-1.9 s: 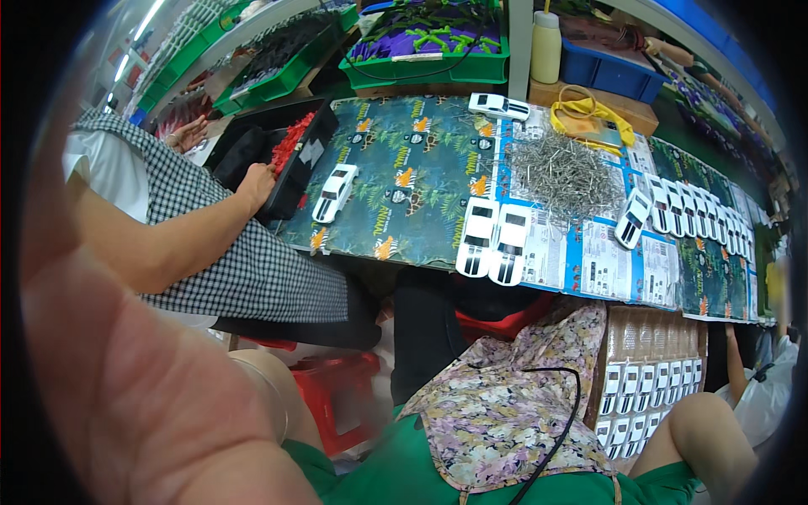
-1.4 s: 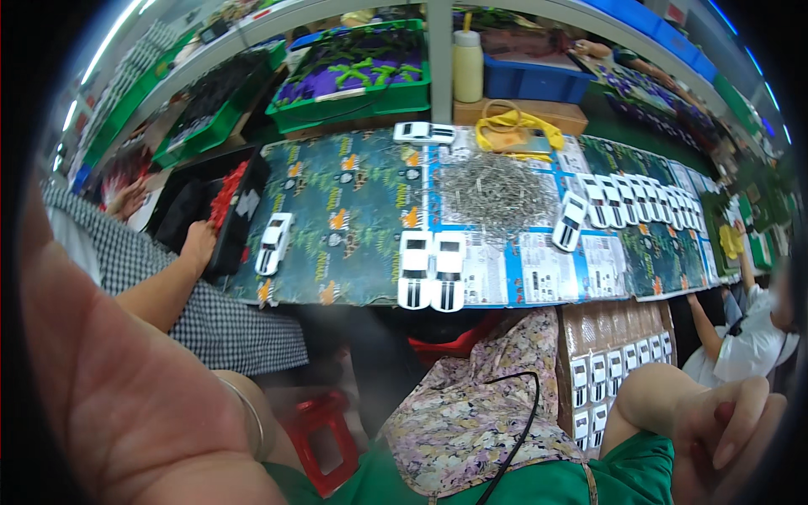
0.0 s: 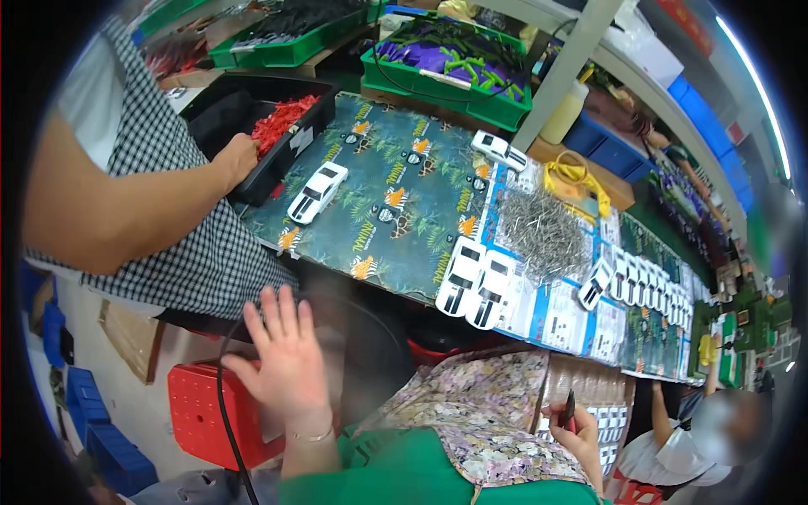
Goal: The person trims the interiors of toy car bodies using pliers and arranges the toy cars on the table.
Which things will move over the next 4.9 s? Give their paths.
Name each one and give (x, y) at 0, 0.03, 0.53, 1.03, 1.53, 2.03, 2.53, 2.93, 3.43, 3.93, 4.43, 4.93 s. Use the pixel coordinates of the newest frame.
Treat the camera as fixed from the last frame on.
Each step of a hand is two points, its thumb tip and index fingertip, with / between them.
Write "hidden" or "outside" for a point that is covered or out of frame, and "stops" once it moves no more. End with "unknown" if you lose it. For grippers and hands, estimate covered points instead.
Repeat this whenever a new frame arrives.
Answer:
red-handled pliers: (569, 412) (575, 411) (579, 407) (499, 363) (489, 380) (476, 387) (484, 385) (521, 349) (534, 304) (548, 305) (544, 303) (537, 298)
white toy car body with black stripes: (460, 276) (460, 276) (460, 276) (460, 276) (460, 276) (460, 276) (460, 276) (455, 278) (435, 251) (485, 258) (498, 262) (472, 298)
left hand: (224, 355)/(254, 301) (233, 346)/(262, 288) (327, 69)/(398, 17) outside (394, 363)/(403, 352) (381, 411)/(387, 404) (352, 361)/(355, 353) (460, 288)/(463, 255) (419, 231)/(437, 228) (482, 255)/(495, 247) (492, 241)/(504, 248) (478, 307)/(480, 277)
right hand: (552, 428)/(550, 410) (555, 427)/(555, 408) (558, 423)/(561, 403) (479, 388)/(476, 350) (481, 391)/(476, 368) (471, 406)/(461, 379) (480, 400)/(472, 386) (519, 367)/(515, 352) (540, 319)/(541, 316) (560, 325)/(562, 315) (558, 325)/(558, 314) (545, 322)/(549, 312)

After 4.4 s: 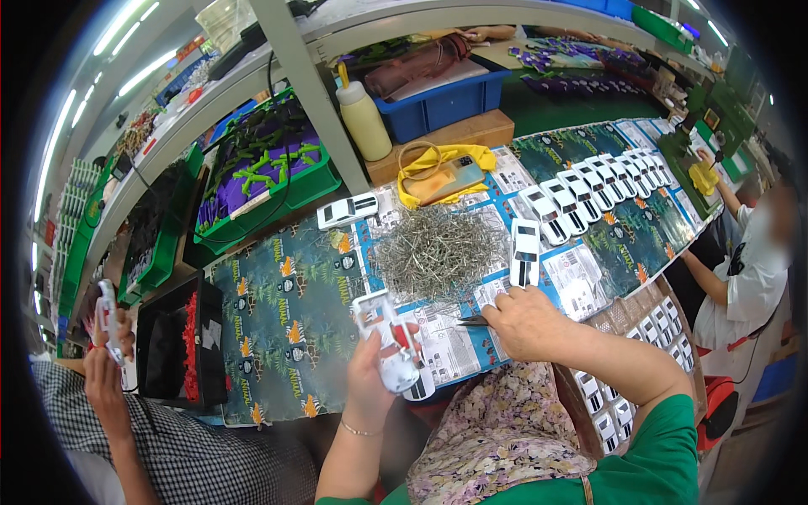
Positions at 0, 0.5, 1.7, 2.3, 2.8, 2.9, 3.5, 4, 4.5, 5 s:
red-handled pliers: (476, 322) (466, 321) (474, 385) (474, 386) (473, 385) (473, 386) (471, 399) (479, 388) (454, 407) (453, 409)
white toy car body with black stripes: (386, 341) (383, 390) (390, 399) (395, 404) (386, 405) (389, 408) (398, 427) (369, 396) stops
left hand: (368, 329)/(393, 314) (392, 396)/(391, 356) (371, 406)/(398, 367) (378, 410)/(400, 372) (367, 410)/(392, 370) (368, 413)/(397, 372) (379, 446)/(421, 402) (352, 407)/(362, 362) (338, 407)/(346, 366) (337, 408)/(347, 366)
right hand: (504, 331)/(499, 318) (490, 337)/(490, 323) (480, 402)/(473, 381) (479, 401)/(470, 384) (481, 400)/(470, 385) (480, 403)/(469, 386) (489, 412)/(471, 412) (488, 402)/(470, 396) (466, 420)/(448, 404) (467, 422)/(449, 407)

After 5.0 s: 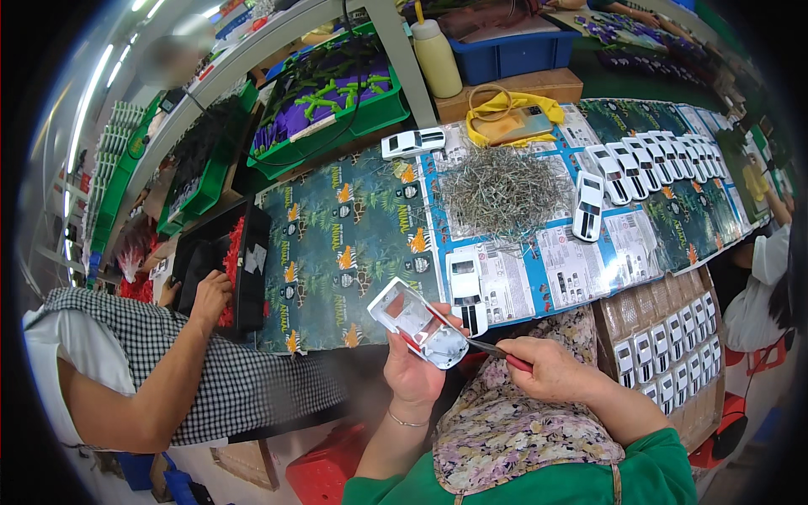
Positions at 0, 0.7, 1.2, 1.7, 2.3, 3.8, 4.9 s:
red-handled pliers: (502, 353) (501, 353) (494, 345) (479, 337) (477, 336) (559, 278) (518, 318)
white toy car body with black stripes: (418, 324) (424, 320) (420, 320) (431, 324) (428, 325) (305, 272) (299, 278)
white toy car body with black stripes: (467, 290) (467, 290) (467, 290) (467, 290) (467, 290) (467, 290) (468, 309)
left hand: (385, 336)/(401, 292) (410, 330)/(408, 290) (442, 346)/(401, 296) (452, 348)/(418, 300) (450, 349)/(419, 302) (318, 289)/(298, 258) (474, 331)/(472, 279)
right hand: (514, 370)/(498, 351) (512, 368)/(498, 348) (507, 359)/(501, 343) (517, 352)/(509, 337) (516, 350)/(502, 332) (571, 298)/(561, 288) (524, 335)/(517, 322)

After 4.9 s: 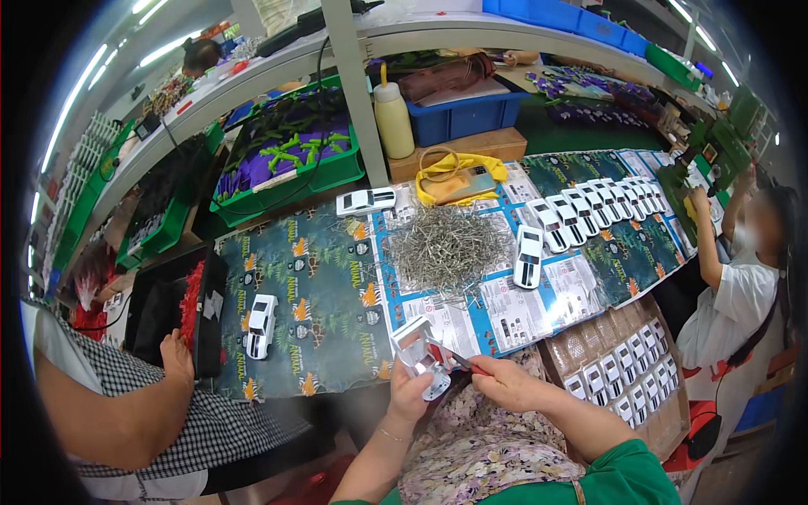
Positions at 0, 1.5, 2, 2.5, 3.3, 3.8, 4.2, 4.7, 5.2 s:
red-handled pliers: (467, 364) (441, 393) (444, 392) (437, 390) (442, 381) (426, 372) (423, 370) stops
white toy car body with black stripes: (420, 357) (371, 360) (377, 357) (379, 357) (375, 361) (386, 359) (381, 358) stops
left hand: (427, 377)/(422, 331) (349, 369)/(362, 338) (353, 364)/(378, 339) (392, 373)/(388, 344) (400, 379)/(372, 347) (402, 380)/(378, 347) stops
right hand: (475, 379)/(467, 368) (453, 407)/(447, 392) (461, 407)/(457, 391) (463, 404)/(460, 390) (457, 397)/(457, 382) (458, 383)/(453, 370) (456, 383)/(447, 367) stops

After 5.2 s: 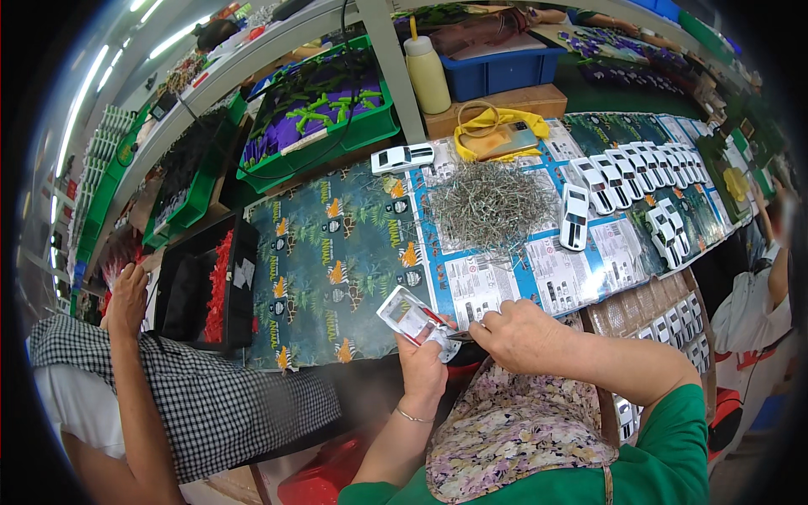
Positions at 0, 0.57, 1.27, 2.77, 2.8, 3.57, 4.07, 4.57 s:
red-handled pliers: (461, 336) (457, 335) (532, 336) hidden hidden (586, 221) (584, 242) (581, 235)
white toy car body with black stripes: (419, 323) (419, 323) (317, 284) stops
white toy car body with black stripes: (574, 217) (574, 217) (574, 217) (576, 250) (564, 249) (432, 277) stops
white toy car body with black stripes: (664, 237) (664, 237) (664, 237) (611, 266) (600, 267) (472, 286) stops
white toy car body with black stripes: (677, 227) (677, 227) (677, 227) (627, 241) (614, 241) (504, 271) stops
left hand: (439, 345)/(419, 309) (440, 345)/(421, 310) (331, 307)/(309, 281) (575, 290)/(577, 250) (564, 291)/(565, 251) (383, 430)/(384, 428) (463, 504)/(460, 496) (428, 470)/(423, 464)
right hand: (495, 347)/(486, 330) (493, 342)/(484, 328) (546, 358)/(537, 330) (624, 264)/(624, 252) (615, 266)/(615, 254) (590, 243)/(589, 216) (592, 259)/(584, 230) (590, 249)/(581, 222)

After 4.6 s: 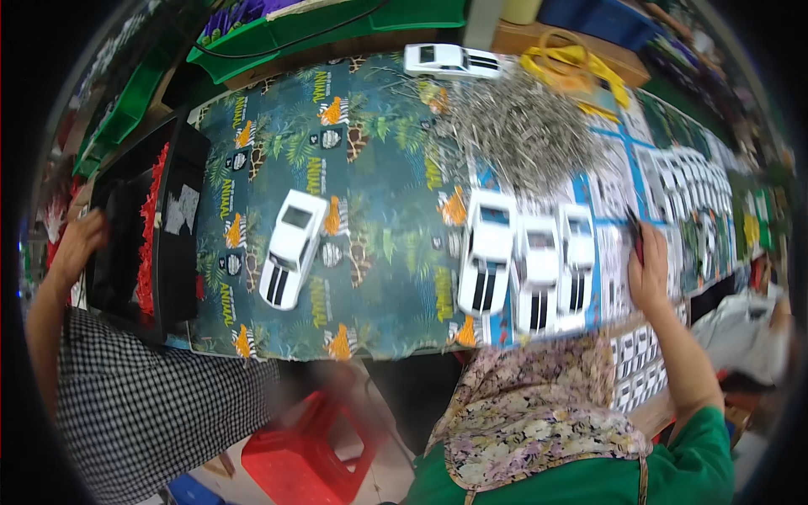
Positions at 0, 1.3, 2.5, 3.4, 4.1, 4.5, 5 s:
red-handled pliers: (636, 236) (624, 275) (631, 224) (634, 282) (617, 322) (606, 343) (599, 347)
white toy car body with black stripes: (487, 252) (487, 252) (486, 257) (622, 287) (604, 345) (576, 314) (591, 327)
left hand: (394, 436)/(389, 428) (469, 395)/(469, 388) (477, 248)/(454, 207) (621, 300)/(603, 242) (583, 362)/(577, 281) (541, 339)/(515, 255) (548, 355)/(533, 269)
right hand: (639, 254)/(642, 223) (622, 296)/(634, 265) (640, 244)/(635, 228) (647, 303)/(648, 282) (624, 343)/(607, 324) (612, 361)/(601, 338) (604, 363)/(599, 342)

